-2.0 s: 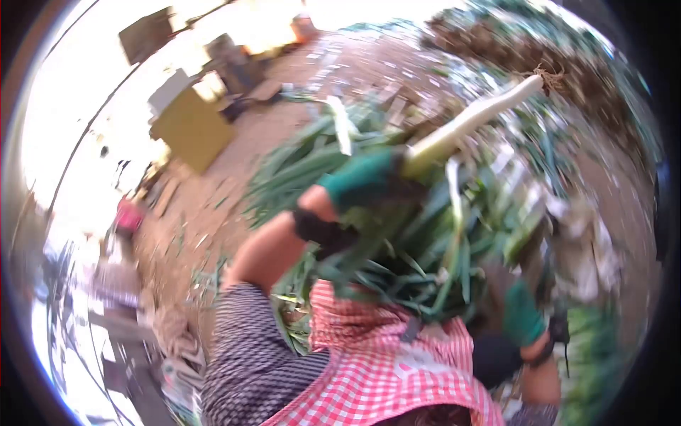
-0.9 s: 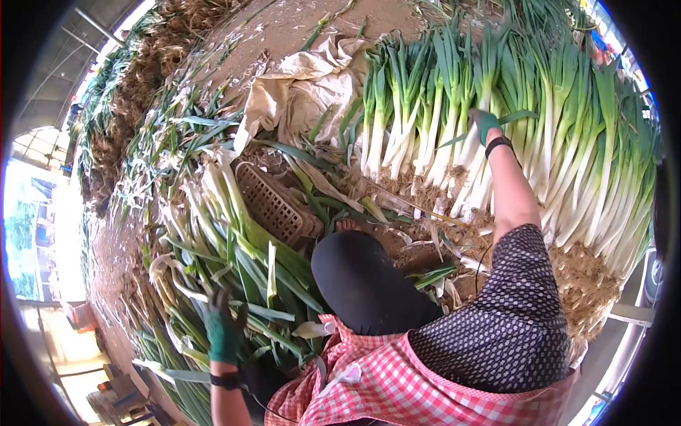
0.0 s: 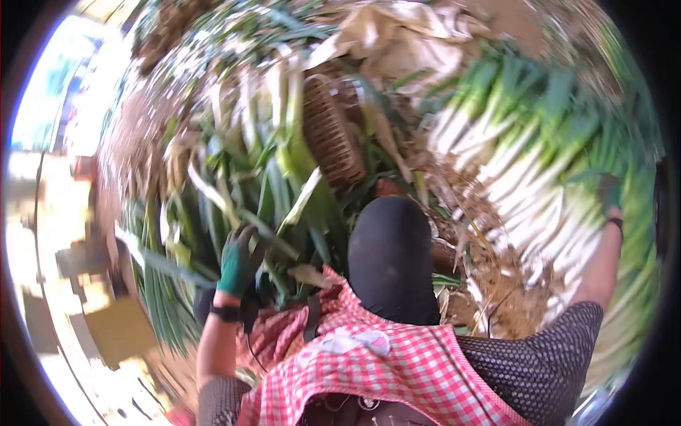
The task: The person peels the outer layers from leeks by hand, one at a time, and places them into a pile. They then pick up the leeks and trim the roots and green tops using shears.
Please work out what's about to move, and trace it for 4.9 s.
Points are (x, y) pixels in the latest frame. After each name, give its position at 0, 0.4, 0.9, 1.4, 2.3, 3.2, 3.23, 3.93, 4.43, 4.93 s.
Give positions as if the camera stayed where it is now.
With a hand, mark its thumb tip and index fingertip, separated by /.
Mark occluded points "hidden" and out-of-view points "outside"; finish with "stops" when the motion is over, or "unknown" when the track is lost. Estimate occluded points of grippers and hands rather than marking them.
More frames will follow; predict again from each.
slender leek with roots: hidden hidden (294, 119) (218, 181) (190, 249) (153, 267) (157, 266) (196, 237) (167, 284) (177, 308)
thick leek with roots: hidden hidden hidden (286, 133) (286, 133) (306, 149) (308, 148) (213, 185) (173, 226) (173, 244)
left hand: (264, 242)/(256, 228) (283, 189)/(264, 173) (206, 202)/(204, 190) (169, 195)/(173, 186) (122, 202)/(115, 195) (118, 231)/(128, 225) (124, 228)/(133, 223) (174, 187)/(178, 173) (133, 240)/(142, 218) (150, 277)/(162, 250)
right hand: (592, 186)/(590, 186) (532, 118)/(528, 101) (285, 133)/(295, 135) (203, 175)/(214, 162) (195, 269)/(184, 241) (300, 159)/(309, 151) (301, 155)/(309, 149) (217, 207)/(215, 196) (177, 264)/(177, 244) (177, 280)/(179, 263)

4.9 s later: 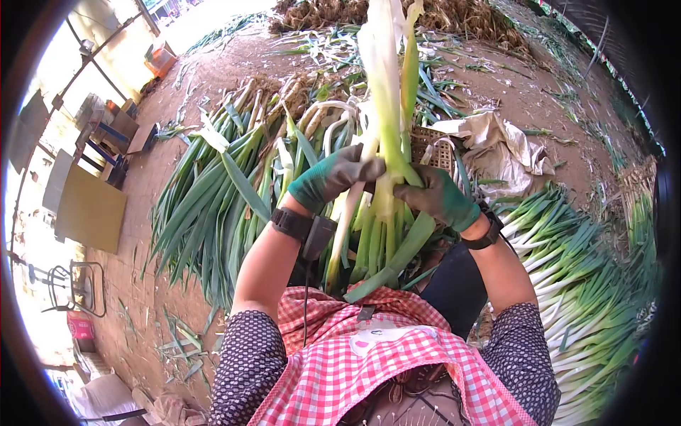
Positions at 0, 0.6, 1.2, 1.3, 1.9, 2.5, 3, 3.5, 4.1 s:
slender leek with roots: (348, 213) (331, 208) (317, 194) (330, 196) (368, 194) (346, 209) (347, 210) (393, 205) (395, 188)
thick leek with roots: (395, 165) (401, 160) (351, 172) (362, 181) (382, 194) (353, 200) (356, 201) (404, 190) (401, 198)
bunch of leek peelings: hidden hidden hidden hidden hidden (413, 174) (532, 91) (440, 135) (485, 91)
left hand: (381, 168)/(387, 161) (374, 176)/(376, 172) (346, 187)/(352, 178) (358, 197)/(362, 187) (392, 140)/(407, 114) (383, 127)/(394, 128) (379, 174)/(388, 166) (426, 147)/(408, 132) (432, 161)/(431, 147)
right hand: (400, 190)/(395, 181) (409, 175)/(405, 168) (451, 165)/(449, 153) (453, 135)/(458, 118) (415, 79)/(413, 67) (405, 167)/(374, 149) (555, 44)/(555, 40) (430, 116)/(426, 108) (478, 93)/(470, 75)

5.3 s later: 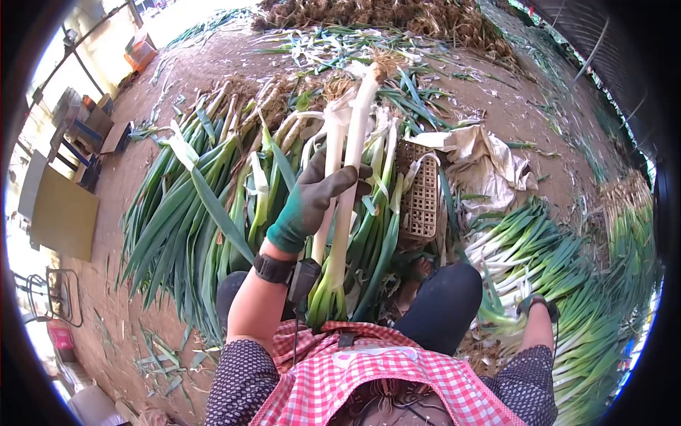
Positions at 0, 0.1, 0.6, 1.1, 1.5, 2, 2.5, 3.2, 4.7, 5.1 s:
slender leek with roots: (323, 224) (328, 226) (379, 243) (377, 251) (317, 234) (510, 240) (579, 226) (558, 357) hidden hidden
thick leek with roots: (342, 229) (345, 231) (394, 248) (390, 256) (339, 238) (514, 246) (576, 236) (561, 361) hidden hidden
bunch of leek peelings: (505, 304) (521, 259) hidden hidden hidden hidden hidden hidden hidden hidden
long green leek leaf: hidden hidden (445, 192) (445, 192) (445, 192) (445, 192) (445, 192) (445, 192) (440, 209) (453, 204)
leek leaf with pale base: hidden hidden hidden hidden hidden hidden hidden hidden (401, 225) (399, 210)
left hand: (356, 172)/(357, 152) (362, 172)/(363, 154) (416, 193)/(416, 171) (420, 229)/(422, 222) (338, 143)/(350, 129) (560, 153)/(550, 132) (592, 211)/(596, 191) (386, 214)/(380, 209) (407, 225)/(401, 218) (408, 198)/(402, 195)
right hand: (517, 296)/(522, 295) (517, 237)/(519, 233) (411, 159)/(421, 154) (532, 81)/(518, 68) (467, 224)/(466, 220) (584, 144)/(601, 127) (635, 280)/(642, 273) (545, 359)/(540, 367) (439, 217)/(439, 216) (452, 164)/(456, 157)

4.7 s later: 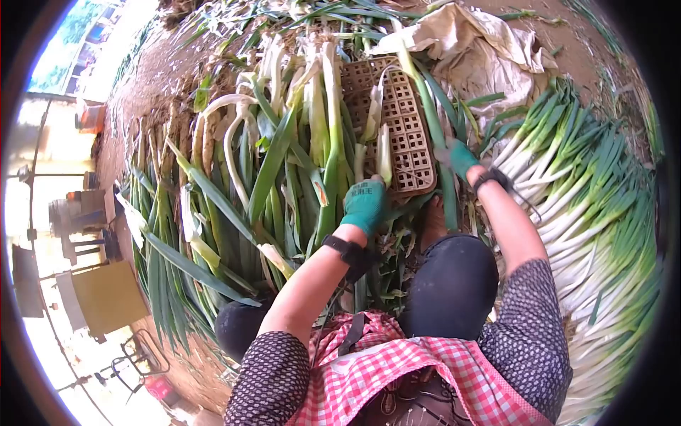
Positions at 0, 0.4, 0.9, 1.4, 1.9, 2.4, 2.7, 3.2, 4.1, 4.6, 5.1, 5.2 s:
leek with fanned green leaves: hidden hidden (349, 161) (380, 153) (439, 66) (357, 143) (351, 149) (224, 268) (189, 291) (262, 384) (230, 337) (246, 314)
leek with long white stem: hidden hidden hidden (319, 145) (319, 138) (299, 158) (214, 240) (161, 360) (177, 350) outside (242, 375) (254, 348)
leek leaf with pale base: (378, 192) (346, 201) (48, 223) (196, 7) hidden hidden hidden hidden hidden hidden hidden hidden
bunch of leek peelings: hidden hidden hidden hidden hidden hidden hidden hidden (248, 247) (423, 123) (611, 153) (594, 189)
left hand: (384, 190)/(375, 182) (350, 180)/(344, 174) unknown
right hand: (435, 151)/(437, 147) (416, 83)/(422, 67) (314, 169)/(335, 155) (370, 138)/(370, 143) (418, 26)/(420, 24) (341, 133)/(334, 131) (337, 153)/(324, 139) (176, 313)/(167, 278) (205, 365)/(207, 308) outside unknown

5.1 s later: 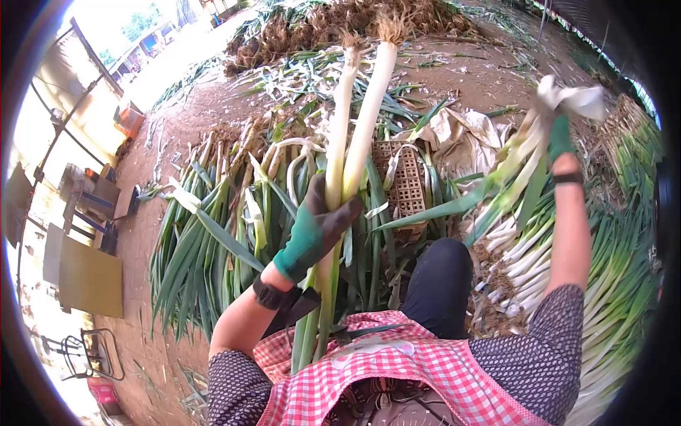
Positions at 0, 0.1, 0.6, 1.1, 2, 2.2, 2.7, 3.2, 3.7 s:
leek with fanned green leaves: (332, 202) (339, 200) (289, 220) (353, 222) (358, 218) (333, 225) (407, 238) (616, 230) (586, 312)
leek with long white stem: (347, 202) (353, 198) (298, 214) (360, 216) (367, 217) (343, 222) (418, 245) (628, 229) (594, 318)
bunch of leek peelings: (521, 154) (515, 175) (517, 296) (338, 41) hidden hidden hidden hidden hidden
left hand: (358, 205)/(349, 182) (361, 199)/(351, 176) (308, 215)/(298, 198) (360, 228)/(349, 205) (363, 232)/(353, 209) (349, 232)/(338, 211) (422, 253)/(423, 218) (289, 120)/(293, 97) (326, 231)/(326, 223)
right hand: (536, 99)/(539, 91) (516, 151)/(517, 145) (532, 269)/(536, 265) (342, 123)/(368, 104) (462, 49)/(462, 58) (475, 115)/(474, 118) (435, 199)/(434, 196) (617, 272)/(627, 273) (572, 336)/(572, 336)

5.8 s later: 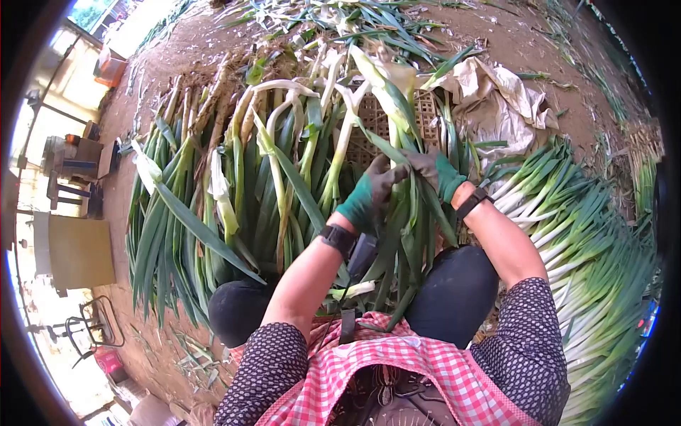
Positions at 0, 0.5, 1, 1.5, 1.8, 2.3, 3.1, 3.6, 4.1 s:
leek with bent leaves: (399, 165) (346, 196) (347, 238) (274, 172) (283, 192) (269, 173) (382, 268) (338, 195) (349, 211)
leek with white stem: (336, 165) (336, 165) (336, 165) (336, 165) (336, 165) (377, 178) (374, 368) (322, 285) (336, 296)
bunch of outer leek leaves: (392, 101) (558, 111) (616, 217) (582, 136) hidden hidden hidden hidden hidden
left hand: (406, 168)/(405, 164) (347, 212)/(346, 195) (325, 248)/(337, 230) (284, 181)/(287, 176) (294, 158)/(296, 162) (274, 155)/(267, 119) (398, 303)/(405, 278) (348, 216)/(331, 201) (350, 234)/(338, 222)
right hand: (398, 164)/(388, 154) (600, 124)/(603, 114) (631, 239)/(632, 241) (591, 120)/(587, 118) (402, 115)/(400, 106) (388, 124)/(389, 131) (537, 1)/outside (369, 184)/(428, 156) (455, 186)/(441, 154)

